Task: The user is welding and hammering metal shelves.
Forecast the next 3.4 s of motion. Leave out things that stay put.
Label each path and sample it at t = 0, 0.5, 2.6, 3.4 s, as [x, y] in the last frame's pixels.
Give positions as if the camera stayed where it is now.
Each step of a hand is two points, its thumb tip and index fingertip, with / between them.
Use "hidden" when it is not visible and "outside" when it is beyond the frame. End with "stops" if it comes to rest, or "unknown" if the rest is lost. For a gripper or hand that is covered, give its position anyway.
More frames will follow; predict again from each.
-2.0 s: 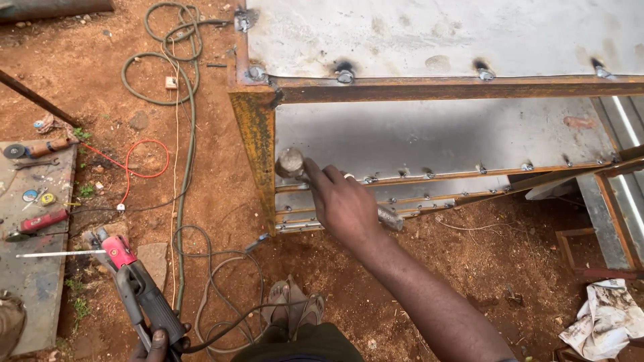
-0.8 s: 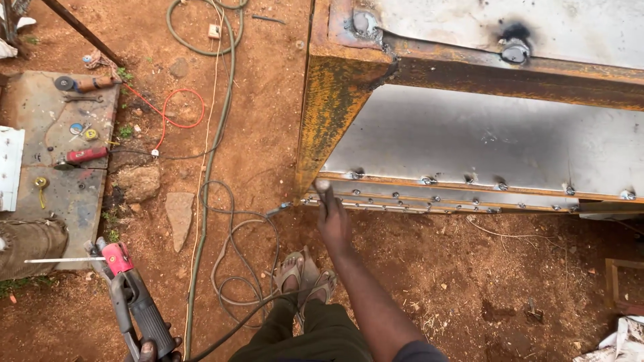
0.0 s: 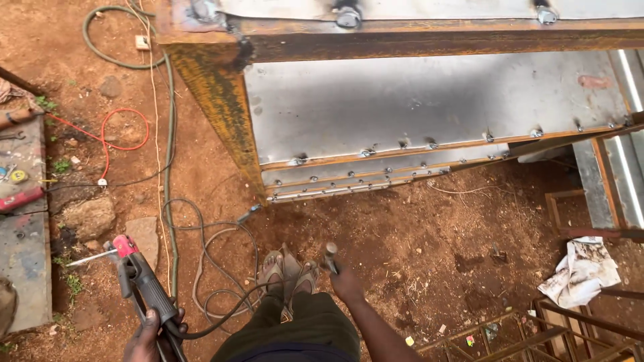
metal-handled hammer: [332, 261] [342, 283] [298, 210] [264, 204]
red and black electrode holder: [144, 282] [170, 289] outside [337, 352]
long metal tongs: [136, 297] [173, 321] outside [325, 361]
left hand: [148, 311]/[161, 302] [175, 315]/[193, 309] outside outside
right hand: [330, 272]/[330, 260] [346, 300]/[345, 286] [302, 220]/[300, 204] [271, 210]/[260, 201]

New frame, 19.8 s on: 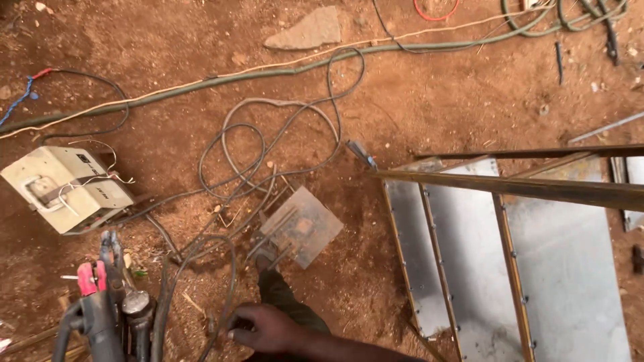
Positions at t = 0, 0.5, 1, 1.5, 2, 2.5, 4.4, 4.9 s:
metal-handled hammer: hidden hidden [187, 247] [233, 275] [277, 301] [321, 327] outside [348, 337]
red and black electrode holder: hidden hidden [171, 239] [279, 292] [310, 306] [341, 319] outside outside
long metal tongs: hidden hidden [175, 224] [267, 283] [299, 295] [322, 301] hidden hidden
right hand: [231, 335]/[231, 328] [257, 286]/[256, 288] [268, 287]/[266, 284] [272, 305]/[259, 282] [296, 306]/[288, 295] [341, 313]/[334, 306] outside outside

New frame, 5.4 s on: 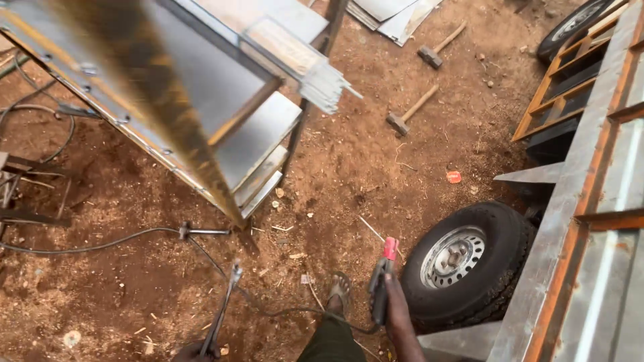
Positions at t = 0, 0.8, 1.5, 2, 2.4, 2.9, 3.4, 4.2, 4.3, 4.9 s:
red and black electrode holder: [382, 279] [364, 203] [343, 201] [326, 205] [313, 202] [303, 202] [300, 197] stops
long metal tongs: [220, 314] [294, 248] [289, 236] [293, 226] [291, 216] [293, 214] [295, 212] [295, 206] stops
left hand: [215, 352]/[221, 347] [302, 256]/[300, 248] [300, 242]/[300, 239] [300, 235]/[299, 231] [299, 225]/[299, 223] [300, 219]/[302, 223] [301, 215]/[302, 218] stops
right hand: [393, 276]/[379, 279] [359, 218]/[368, 199] [340, 219]/[348, 195] [320, 224]/[334, 198] [307, 222]/[320, 192] [297, 223]/[313, 195] [293, 216]/[310, 189] [292, 212]/[308, 184] stops

